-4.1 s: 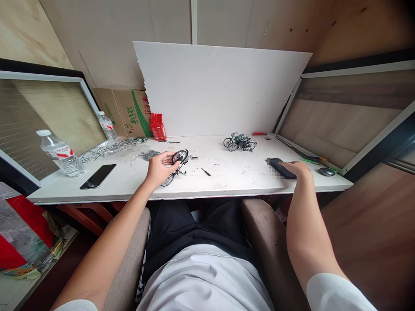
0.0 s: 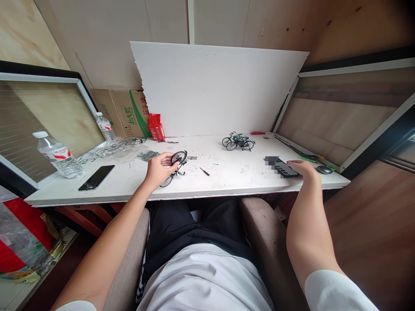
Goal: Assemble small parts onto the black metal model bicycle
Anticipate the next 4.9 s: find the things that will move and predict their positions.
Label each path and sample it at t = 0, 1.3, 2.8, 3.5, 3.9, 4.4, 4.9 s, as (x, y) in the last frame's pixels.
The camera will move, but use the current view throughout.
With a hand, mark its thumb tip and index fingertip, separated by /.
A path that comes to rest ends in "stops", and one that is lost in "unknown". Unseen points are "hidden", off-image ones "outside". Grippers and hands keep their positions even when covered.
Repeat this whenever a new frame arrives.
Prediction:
black metal model bicycle: (175, 168) (175, 167) (179, 160) (177, 160) (162, 155) (152, 154) (149, 154)
left hand: (180, 164)/(176, 157) (181, 163)/(177, 157) (180, 163)/(178, 148) (179, 158)/(173, 142) (166, 150)/(157, 135) (154, 145)/(145, 133) (151, 145)/(142, 132)
right hand: (286, 165)/(286, 164) (274, 165)/(283, 164) unknown

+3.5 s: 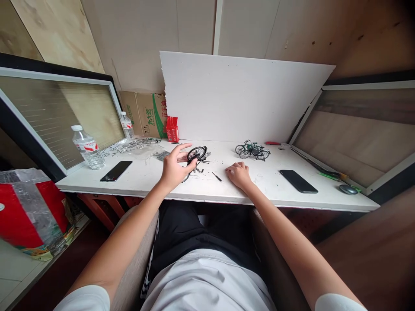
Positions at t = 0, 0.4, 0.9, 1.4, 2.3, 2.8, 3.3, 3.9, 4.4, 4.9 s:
black metal model bicycle: (195, 162) (181, 157) (171, 155) (169, 154) (173, 159) (175, 160) (187, 166) (198, 175) (200, 176) (201, 173)
left hand: (197, 161)/(192, 145) (185, 152)/(179, 137) (175, 146)/(167, 134) (172, 147)/(165, 133) (177, 150)/(171, 137) (179, 152)/(174, 141) (190, 157)/(187, 150) (198, 164)/(199, 160) (200, 166)/(201, 163) (201, 165)/(202, 158)
right hand: (228, 170)/(226, 170) (231, 170)/(227, 170) (212, 169)/(209, 169) (195, 163)/(192, 165) (193, 164)/(193, 168) (197, 156)/(195, 159) (208, 154)/(205, 160) (208, 156)/(209, 158) stops

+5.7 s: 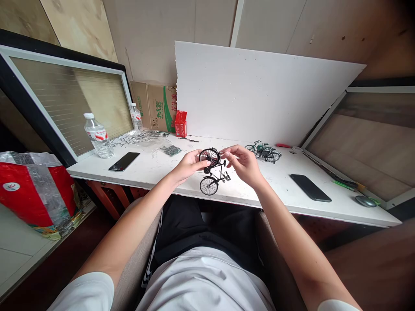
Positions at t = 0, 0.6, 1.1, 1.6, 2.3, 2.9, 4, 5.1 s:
black metal model bicycle: (213, 171) (214, 171) (213, 170) (186, 152) (186, 153) (187, 153) (189, 153) (199, 150)
thin metal wire part: (220, 153) (224, 151) (230, 148) (226, 154) (223, 160) (226, 163) (226, 160) (228, 149)
left hand: (213, 162)/(212, 155) (215, 161)/(214, 154) (213, 158)/(212, 155) (186, 143)/(179, 138) (186, 144)/(179, 138) (187, 145)/(180, 139) (189, 145)/(181, 140) (203, 151)/(191, 144)
right hand: (224, 153)/(223, 156) (227, 152)/(226, 153) (234, 147)/(242, 142) (221, 175)/(217, 168) (225, 158)/(228, 160) (228, 163)/(231, 164) (227, 161)/(229, 164) (226, 154)/(227, 156)

